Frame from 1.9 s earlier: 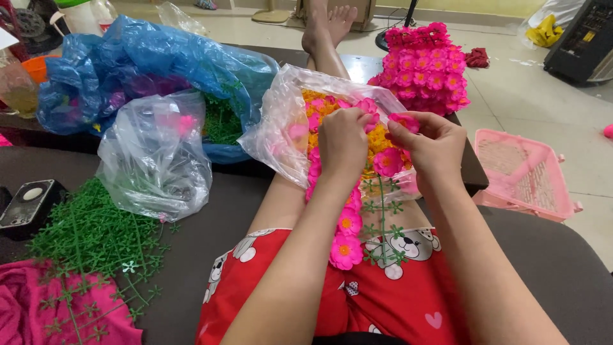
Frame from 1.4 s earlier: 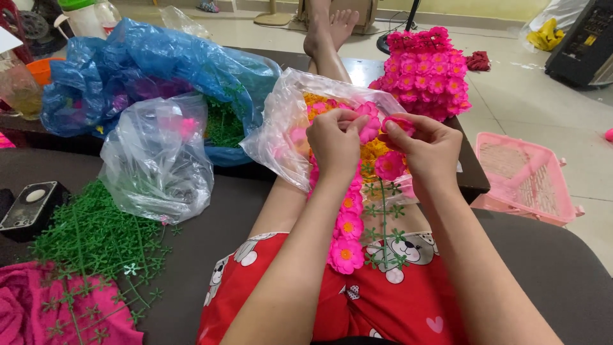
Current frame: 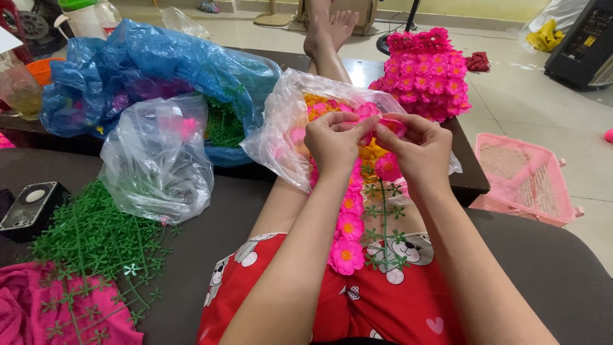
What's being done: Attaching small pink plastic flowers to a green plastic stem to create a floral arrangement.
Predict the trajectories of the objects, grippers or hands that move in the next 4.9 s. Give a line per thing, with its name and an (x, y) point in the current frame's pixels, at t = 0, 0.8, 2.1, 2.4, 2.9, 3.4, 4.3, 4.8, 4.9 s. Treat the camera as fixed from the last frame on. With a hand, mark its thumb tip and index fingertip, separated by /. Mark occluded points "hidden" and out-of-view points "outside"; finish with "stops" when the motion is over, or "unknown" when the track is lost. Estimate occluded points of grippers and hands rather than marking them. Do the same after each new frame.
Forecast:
pink plastic flower: (391, 127) (396, 127) (409, 134) (406, 130) (405, 118) (387, 116) (373, 123) stops
left hand: (376, 118)/(356, 119) (380, 132)/(368, 121) (360, 127)/(353, 121) (351, 128)/(366, 117) (366, 123)/(363, 117) (350, 117)/(349, 109) (357, 121)/(361, 113) stops
right hand: (376, 129)/(391, 117) (374, 132)/(397, 115) (387, 134)/(406, 125) (386, 130)/(403, 118) (386, 114)/(398, 104) (377, 115)/(385, 103) (364, 117)/(368, 114) (372, 124)/(375, 119) (375, 127)/(380, 121)

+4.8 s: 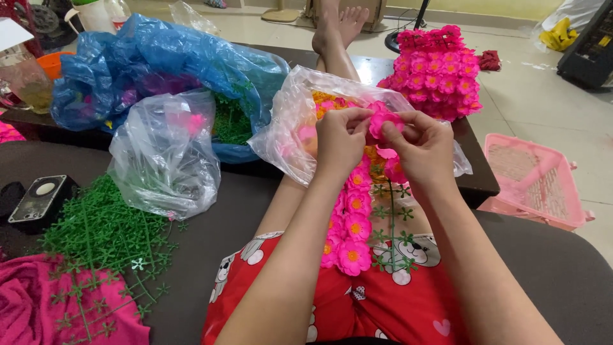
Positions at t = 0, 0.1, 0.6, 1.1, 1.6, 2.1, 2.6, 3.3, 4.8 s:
pink plastic flower: (386, 125) (386, 124) (386, 130) (388, 127) (387, 129) (390, 129) (397, 124) (402, 122) (405, 126)
left hand: (367, 120)/(373, 110) (367, 119)/(375, 110) (378, 119)/(382, 109) (375, 118)/(380, 111) (383, 115)/(386, 109) (387, 115)/(388, 109) (389, 118)/(393, 111) (384, 130)/(388, 109) (364, 139)/(369, 117)
right hand: (383, 123)/(386, 118) (386, 127)/(391, 120) (379, 128)/(396, 119) (383, 129)/(397, 120) (382, 128)/(398, 119) (380, 130)/(396, 122) (388, 125)/(411, 112) (395, 115)/(399, 117) (398, 127)/(412, 114)

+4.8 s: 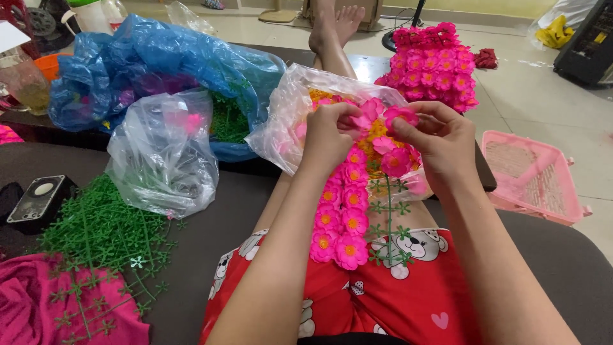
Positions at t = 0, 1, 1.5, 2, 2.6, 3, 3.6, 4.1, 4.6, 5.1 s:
pink plastic flower: (399, 120) (384, 127) (387, 121) (409, 117) (388, 129) (374, 151) (376, 152) (376, 154) (376, 154) (377, 146)
left hand: (360, 134)/(364, 113) (378, 116)/(380, 112) (383, 113)/(384, 113) (376, 137)/(377, 133) (376, 153)/(377, 149) (364, 148)/(377, 134) (370, 150)/(375, 132) (373, 150)/(379, 141) (373, 147)/(375, 148) (368, 146)/(371, 156)
right hand: (392, 122)/(406, 108) (374, 133)/(387, 120) (381, 118)/(396, 116) (406, 111)/(415, 108) (381, 137)/(392, 122) (371, 160)/(375, 147) (372, 161)/(376, 151) (374, 158)/(378, 150) (369, 162)/(374, 153) (372, 158)/(379, 151)

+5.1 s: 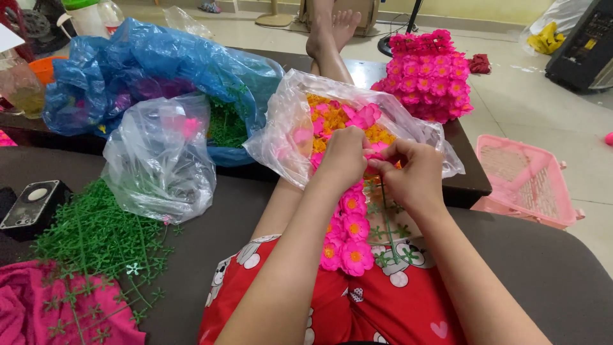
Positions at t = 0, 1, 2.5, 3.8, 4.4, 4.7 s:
pink plastic flower: (375, 151) (368, 174) (375, 170) stops
left hand: (366, 151)/(369, 161) (365, 168)/(370, 167) (357, 134)/(362, 125) (356, 128)/(365, 120) (338, 125)/(330, 112) (350, 126)/(346, 121)
right hand: (371, 163)/(378, 156) (346, 113)/(331, 105) (410, 118)/(418, 122) (368, 133)/(373, 133) (376, 133)/(380, 128) (387, 128)/(384, 115)

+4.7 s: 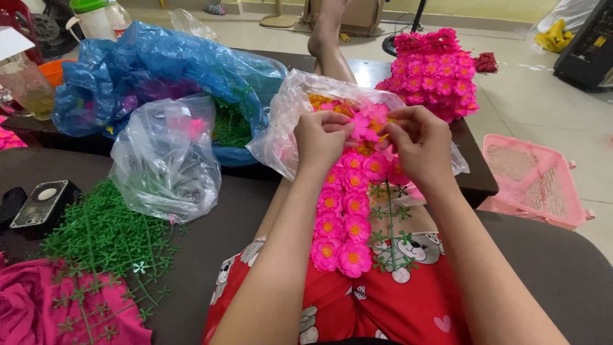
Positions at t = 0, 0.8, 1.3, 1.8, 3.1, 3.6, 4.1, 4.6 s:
pink plastic flower: (377, 121) (376, 130) (383, 119) (391, 146) (400, 128) (393, 122) (378, 119) (383, 121)
left hand: (354, 125)/(349, 120) (370, 124)/(374, 121) (374, 125)/(380, 119) (335, 140)/(339, 136) (369, 124)/(362, 119) (345, 119)/(345, 116) (370, 113)/(373, 107) (379, 117)/(385, 111)
right hand: (391, 127)/(387, 114) (376, 122)/(383, 121) (367, 120)/(374, 117) (378, 151)/(378, 148) (374, 140)/(394, 121) (382, 117)/(385, 112) (371, 126)/(383, 115) (377, 124)/(393, 116)

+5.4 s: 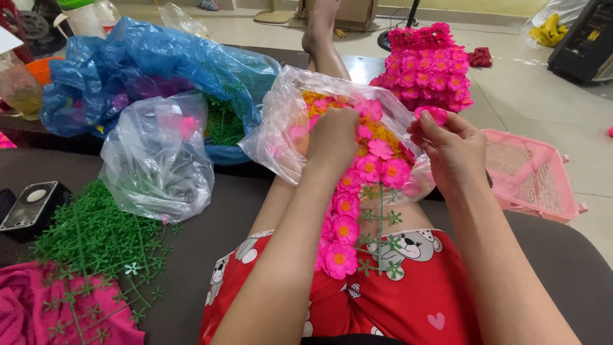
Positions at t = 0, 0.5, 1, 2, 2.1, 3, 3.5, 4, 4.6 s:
pink plastic flower: (431, 116) (430, 128) (403, 122) (421, 124) (424, 126) (371, 122) (371, 133) (379, 127) (424, 123)
left hand: (347, 143)/(356, 137) (373, 150)/(382, 148) (366, 120)/(358, 114) (357, 128)/(350, 116) (349, 123)/(346, 115) (367, 114)/(366, 111) (370, 120)/(372, 119) (371, 102)/(379, 121) (403, 181)/(396, 171)
right hand: (420, 112)/(426, 113) (423, 119)/(428, 122) (390, 120)/(402, 112) (403, 124)/(419, 117) (405, 127)/(421, 121) (365, 125)/(375, 116) (368, 136)/(378, 124) (376, 117)/(386, 113) (412, 115)/(420, 118)

